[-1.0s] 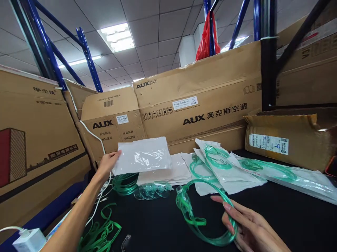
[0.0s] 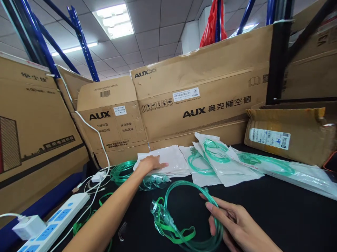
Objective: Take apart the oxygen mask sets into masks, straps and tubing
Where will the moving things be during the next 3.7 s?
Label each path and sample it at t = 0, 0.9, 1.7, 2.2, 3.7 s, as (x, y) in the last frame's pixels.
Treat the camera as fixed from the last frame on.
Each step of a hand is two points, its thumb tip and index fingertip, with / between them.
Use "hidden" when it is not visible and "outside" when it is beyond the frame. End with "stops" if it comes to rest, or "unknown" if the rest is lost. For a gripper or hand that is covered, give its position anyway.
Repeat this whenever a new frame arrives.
coiled green tubing: (193, 215) (183, 213) (184, 217) (184, 217) (196, 213)
clear green oxygen mask: (160, 213) (158, 231) (162, 235) (139, 218) (162, 207)
green elastic strap: (174, 231) (184, 243) outside (162, 235) (163, 215)
left hand: (164, 165)/(161, 159) (166, 249)/(165, 212) (167, 220)/(167, 235) (151, 216)/(153, 220) (221, 243)/(207, 242)
right hand: (201, 199)/(209, 226) (172, 240)/(173, 243) (171, 227)/(179, 237) (176, 221)/(178, 235) (225, 194)/(225, 201)

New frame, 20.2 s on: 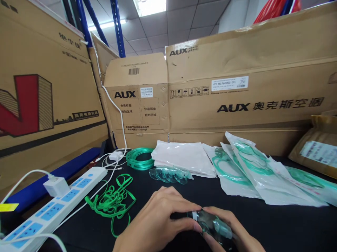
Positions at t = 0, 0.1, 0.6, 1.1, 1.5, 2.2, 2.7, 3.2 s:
clear green oxygen mask: (212, 224) (213, 224) (209, 224) (206, 224) (206, 225) (201, 169) (192, 174) (187, 176)
small metal nose clip: (195, 216) (197, 216) (189, 203) (141, 218) stops
left hand: (203, 230)/(210, 209) (205, 230)/(212, 207) (191, 211)/(199, 192) (154, 223)/(152, 225) (144, 226)/(151, 214) (181, 170)/(183, 166) (180, 171)/(182, 169) (179, 171)/(181, 169)

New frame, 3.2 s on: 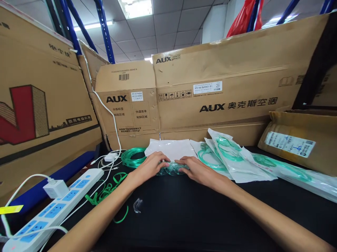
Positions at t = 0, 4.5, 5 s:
clear and white plastic pouch: (290, 173) (290, 173) (174, 152)
left hand: (169, 164)/(171, 162) (155, 138)/(155, 134) (169, 159)/(169, 152)

